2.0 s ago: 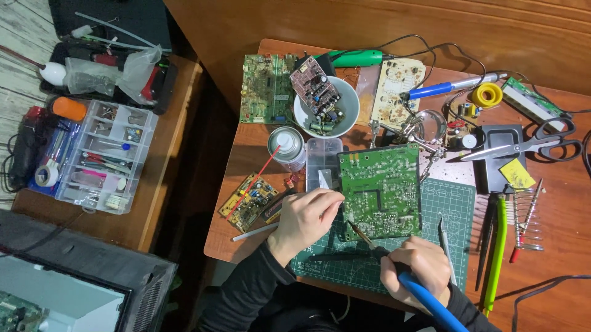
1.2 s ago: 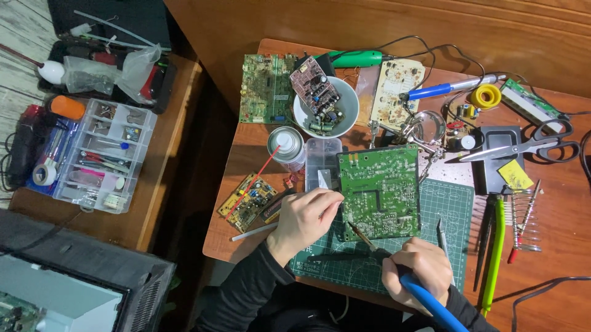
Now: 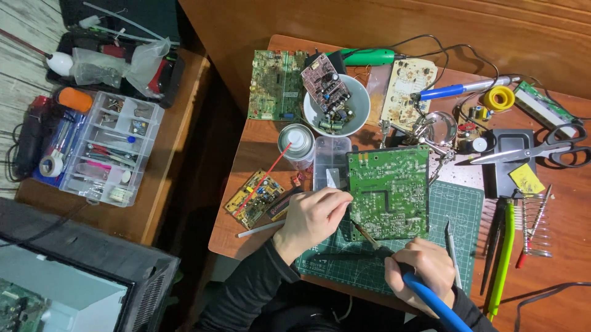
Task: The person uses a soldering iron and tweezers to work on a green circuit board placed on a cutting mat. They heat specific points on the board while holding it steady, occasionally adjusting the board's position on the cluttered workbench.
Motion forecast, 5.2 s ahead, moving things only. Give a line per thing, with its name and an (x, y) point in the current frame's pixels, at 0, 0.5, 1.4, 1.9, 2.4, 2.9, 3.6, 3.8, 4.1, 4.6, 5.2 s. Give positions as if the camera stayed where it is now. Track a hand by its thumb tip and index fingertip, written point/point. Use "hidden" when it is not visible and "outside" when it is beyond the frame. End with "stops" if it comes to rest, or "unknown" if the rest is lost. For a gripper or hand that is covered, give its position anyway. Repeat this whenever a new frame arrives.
blue-handled soldering iron with black collar: (406, 271) (409, 272) (407, 274) (407, 276) (408, 277) (419, 277) (411, 275) (415, 276) stops
right hand: (388, 256)/(394, 264) (391, 255)/(396, 264) (388, 257)/(394, 266) (389, 260)/(395, 269) (390, 259)/(395, 268) (400, 262)/(406, 272) (393, 258)/(399, 268) (396, 258)/(402, 269) (394, 259)/(401, 270) (399, 256)/(408, 272) (401, 256)/(409, 272)

